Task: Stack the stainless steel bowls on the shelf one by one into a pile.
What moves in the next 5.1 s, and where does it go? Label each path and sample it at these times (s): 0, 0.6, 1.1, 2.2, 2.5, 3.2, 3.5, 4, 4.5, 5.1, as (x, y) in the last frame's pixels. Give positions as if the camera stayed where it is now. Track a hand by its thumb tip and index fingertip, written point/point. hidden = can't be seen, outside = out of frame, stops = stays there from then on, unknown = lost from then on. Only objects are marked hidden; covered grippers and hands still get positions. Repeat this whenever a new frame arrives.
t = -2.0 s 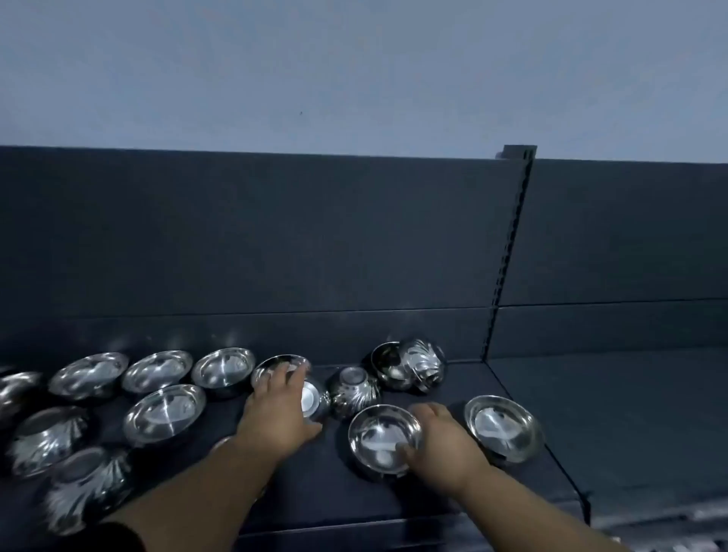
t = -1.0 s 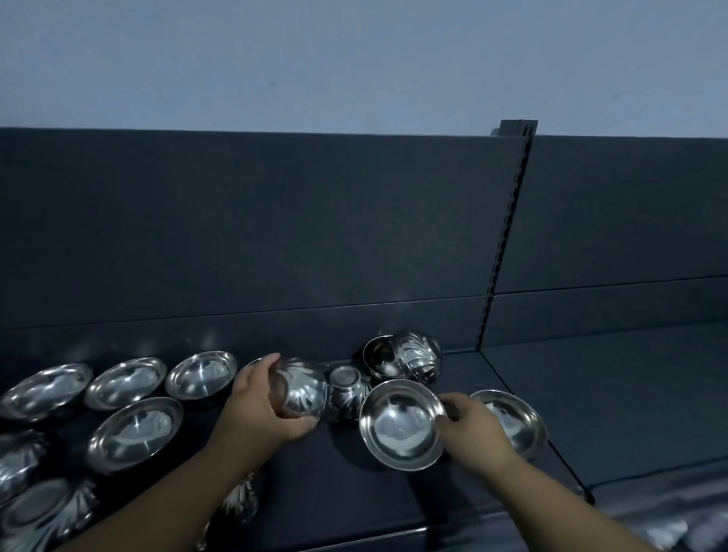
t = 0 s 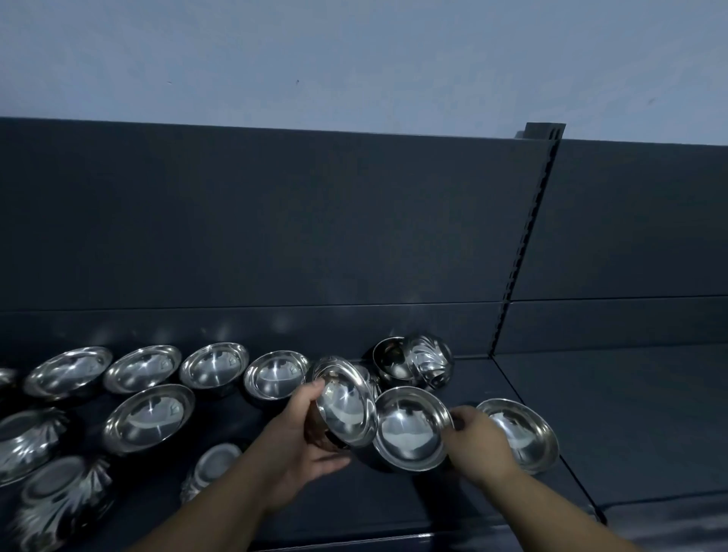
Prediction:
stainless steel bowl: (411, 428) (409, 467) (399, 469) (411, 475) stops
stainless steel bowl: (342, 403) (373, 437) (397, 443) (408, 457) stops
stainless steel bowl: (520, 434) (520, 434) (520, 434) (445, 389) (434, 393) (430, 400) (425, 411) (417, 427) (418, 451) (418, 451)
stainless steel bowl: (357, 390) (357, 390) (357, 390) (361, 387) (362, 383) (361, 377) (348, 352) (386, 367) (436, 406) (423, 417)
left hand: (328, 384)/(351, 401) (343, 416)/(361, 435) (362, 424)/(366, 431) (365, 398)/(340, 363) (379, 403)/(340, 360) (380, 407)/(338, 361) (373, 372)/(323, 342) (394, 361)/(387, 367) (390, 373)/(397, 377) (388, 401)/(382, 397)
right hand: (444, 424)/(438, 418) (426, 445)/(419, 439) (435, 438)/(425, 433) (474, 400)/(461, 373) (460, 397)/(457, 373) (464, 404)/(453, 378) (453, 408)/(444, 386) (439, 398)/(442, 373) (455, 370)/(446, 378) (452, 397)/(453, 401)

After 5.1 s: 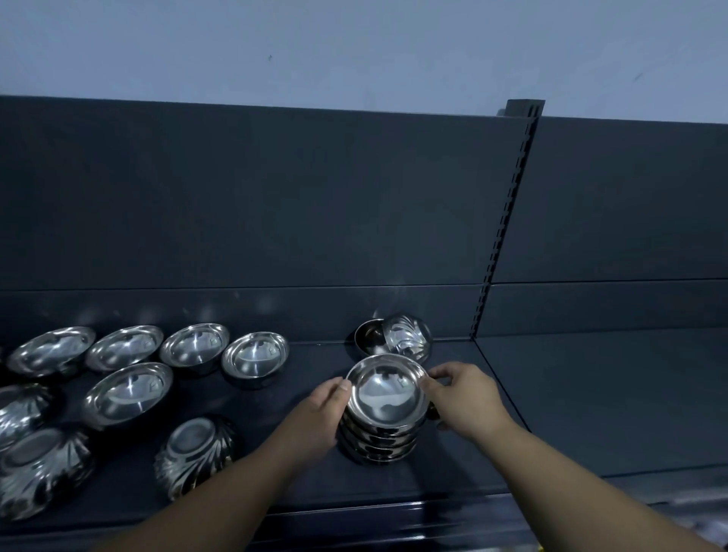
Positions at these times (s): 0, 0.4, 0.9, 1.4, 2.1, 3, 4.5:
stainless steel bowl: (379, 451) (386, 450) (463, 427) (469, 418) stops
stainless steel bowl: (380, 438) (386, 438) (463, 417) (475, 408) stops
stainless steel bowl: (382, 427) (389, 425) (471, 405) (477, 397) stops
stainless steel bowl: (387, 393) (391, 393) (470, 372) (483, 369) stops
stainless steel bowl: (369, 337) (369, 337) (369, 337) (369, 337) (373, 341) (356, 369) (324, 439)
stainless steel bowl: (406, 338) (406, 338) (406, 338) (409, 337) (399, 336) (391, 325) (325, 405)
left hand: (352, 377)/(352, 374) (362, 395)/(356, 377) (449, 392)/(430, 363) (383, 359)/(369, 344) (366, 346)/(355, 333) (334, 381)/(319, 357) (307, 442)/(297, 405)
right hand: (420, 375)/(422, 379) (423, 373)/(416, 386) (496, 360)/(485, 364) (434, 332)/(436, 307) (388, 344)/(406, 315) (384, 327)/(391, 290) (349, 400)/(351, 396)

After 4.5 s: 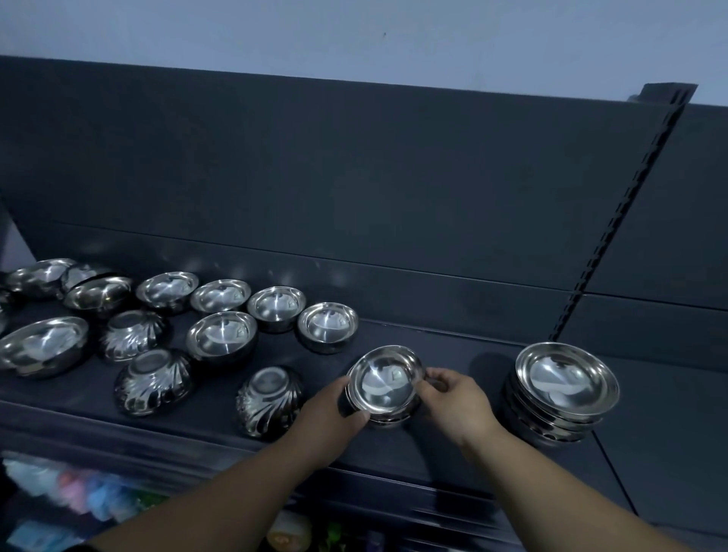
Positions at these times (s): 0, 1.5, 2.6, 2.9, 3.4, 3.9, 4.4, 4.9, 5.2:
stainless steel bowl: (383, 412) (381, 413) (381, 413) (381, 413) (381, 413) (381, 413) (375, 418) (412, 391) (419, 376)
stainless steel bowl: (386, 381) (384, 401) (384, 401) (384, 401) (384, 401) (384, 401) (378, 407) (413, 381) (420, 366)
stainless steel bowl: (328, 326) (331, 326) (380, 363) (380, 369) (373, 378) (373, 378) (372, 385) (415, 364) (424, 352)
stainless steel bowl: (271, 399) (294, 373) (321, 331) (325, 332) (369, 339) (373, 355) (380, 362) (418, 341) (425, 327)
left hand: (370, 410)/(364, 374) (305, 402)/(293, 335) (338, 339)/(300, 311) (336, 321)/(328, 322) (350, 294)/(375, 326) (337, 336)/(346, 354) (343, 350)/(351, 368) (400, 349)/(397, 330) (415, 339)/(409, 325)
right hand: (415, 380)/(416, 377) (359, 328)/(360, 327) (419, 349)/(410, 338) (413, 355)/(416, 348) (396, 302)/(393, 294) (416, 361)/(422, 356) (423, 375)/(414, 366) (441, 373)/(451, 343) (446, 361)/(461, 335)

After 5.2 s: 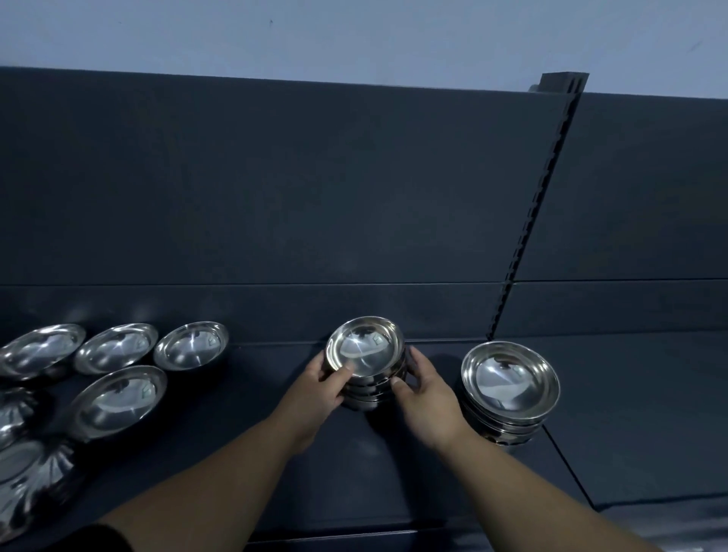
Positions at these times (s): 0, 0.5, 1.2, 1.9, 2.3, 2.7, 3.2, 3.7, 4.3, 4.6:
stainless steel bowl: (28, 484) (28, 484) (28, 484) (14, 488) outside (64, 389) (89, 375) (87, 382) (103, 404) (101, 413)
stainless steel bowl: (191, 346) (191, 346) (191, 346) (191, 346) (191, 346) (191, 346) (192, 346) (211, 348) (133, 360) (121, 381)
left hand: (355, 365)/(347, 347) (268, 456)/(246, 416) (41, 481)/(22, 419) (26, 524)/(33, 419) outside/(7, 399) (30, 376)/(52, 363) (51, 390)/(63, 367) (49, 385)/(64, 387) (71, 386)/(78, 392) (50, 385)/(67, 389)
right hand: (391, 382)/(404, 349) (320, 459)/(334, 426) (128, 452)/(162, 420) (110, 441)/(111, 436) (61, 415)/(61, 377) (114, 356)/(115, 357) (191, 345)/(218, 334) (225, 357)/(229, 354) (163, 352)/(158, 358) (155, 370)/(150, 378)

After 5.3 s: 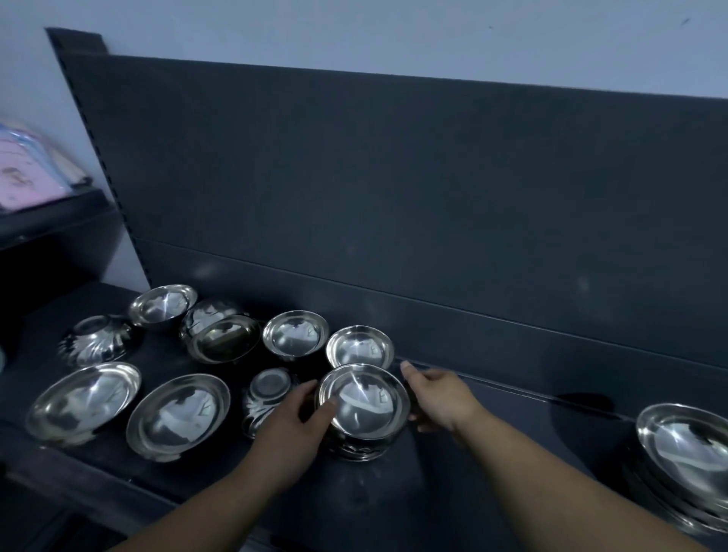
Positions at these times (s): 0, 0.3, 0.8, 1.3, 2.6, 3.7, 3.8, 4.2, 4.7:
stainless steel bowl: (363, 434) (364, 438) (374, 445) (386, 445) (455, 469) (533, 456) stops
stainless steel bowl: (361, 450) (361, 450) (361, 450) (361, 450) (451, 489) (526, 470) stops
stainless steel bowl: (363, 402) (363, 402) (374, 410) (391, 418) (460, 454) (540, 442) stops
stainless steel bowl: (359, 347) (359, 348) (395, 337) (425, 370) (471, 417) (548, 413) stops
stainless steel bowl: (179, 417) (179, 417) (179, 417) (179, 417) (179, 417) (179, 417) (179, 417) (179, 417) (199, 415)
left hand: (335, 395)/(325, 380) (334, 399)/(329, 382) (341, 414)/(342, 393) (355, 421)/(356, 394) (435, 425)/(423, 392) (442, 473)/(416, 421) (404, 472)/(385, 419) (218, 418)/(201, 366) (181, 419)/(172, 363)
right hand: (399, 361)/(399, 393) (384, 361)/(384, 361) (420, 354)/(416, 349) (462, 373)/(456, 379) (522, 431)/(510, 424) (491, 504)/(488, 497) (462, 494)/(459, 487) (311, 433)/(320, 421) (239, 440)/(276, 361)

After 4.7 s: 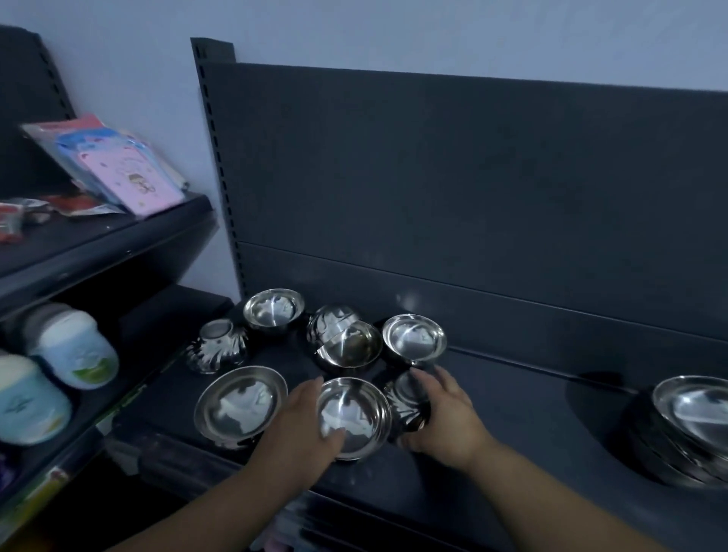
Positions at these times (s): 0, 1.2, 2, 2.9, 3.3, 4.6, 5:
stainless steel bowl: (414, 338) (414, 338) (414, 338) (414, 338) (414, 338) (443, 327) (456, 315)
stainless steel bowl: (409, 401) (505, 382) (440, 385) (429, 387) (418, 390) (434, 403) (434, 403)
stainless steel bowl: (351, 418) (423, 400) (420, 428) stops
stainless steel bowl: (332, 323) (332, 323) (332, 323) (342, 318) (329, 314) (406, 367) (415, 380)
left hand: (346, 422)/(321, 367) (409, 411)/(404, 377) (359, 350)/(343, 313) (347, 331)/(335, 295) (336, 327)/(320, 295) (376, 342)/(384, 351) (385, 351)/(391, 364)
right hand: (397, 443)/(412, 364) (524, 375)/(490, 398) (470, 381)/(472, 386) (462, 385)/(456, 393) (449, 389)/(446, 395) (464, 341)/(463, 341) (488, 328)/(481, 328)

